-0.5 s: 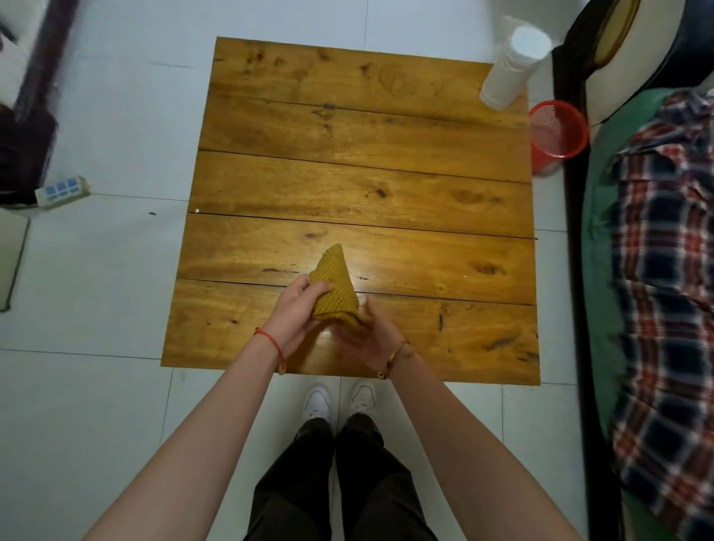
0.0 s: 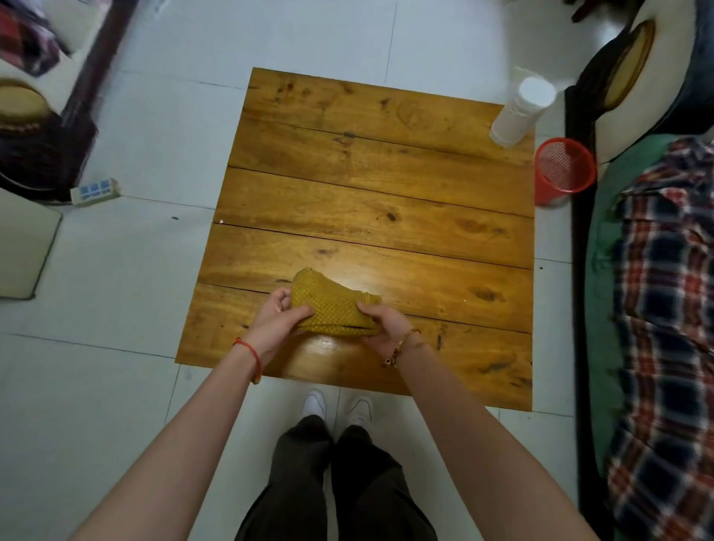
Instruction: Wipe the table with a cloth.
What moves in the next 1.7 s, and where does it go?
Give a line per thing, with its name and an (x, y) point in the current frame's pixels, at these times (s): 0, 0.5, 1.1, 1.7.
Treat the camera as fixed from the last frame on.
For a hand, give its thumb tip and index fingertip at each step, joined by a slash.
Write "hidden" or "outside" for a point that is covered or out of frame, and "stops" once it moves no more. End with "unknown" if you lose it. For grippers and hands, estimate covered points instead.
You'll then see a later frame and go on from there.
mustard yellow textured cloth: (332, 305) (296, 210) (279, 77) (278, 94)
left hand: (315, 310)/(307, 300) (270, 218)/(266, 198) (255, 94)/(250, 66) (249, 113)/(243, 91)
right hand: (352, 310)/(351, 310) (316, 222)/(320, 210) (297, 90)/(312, 81) (306, 108)/(315, 105)

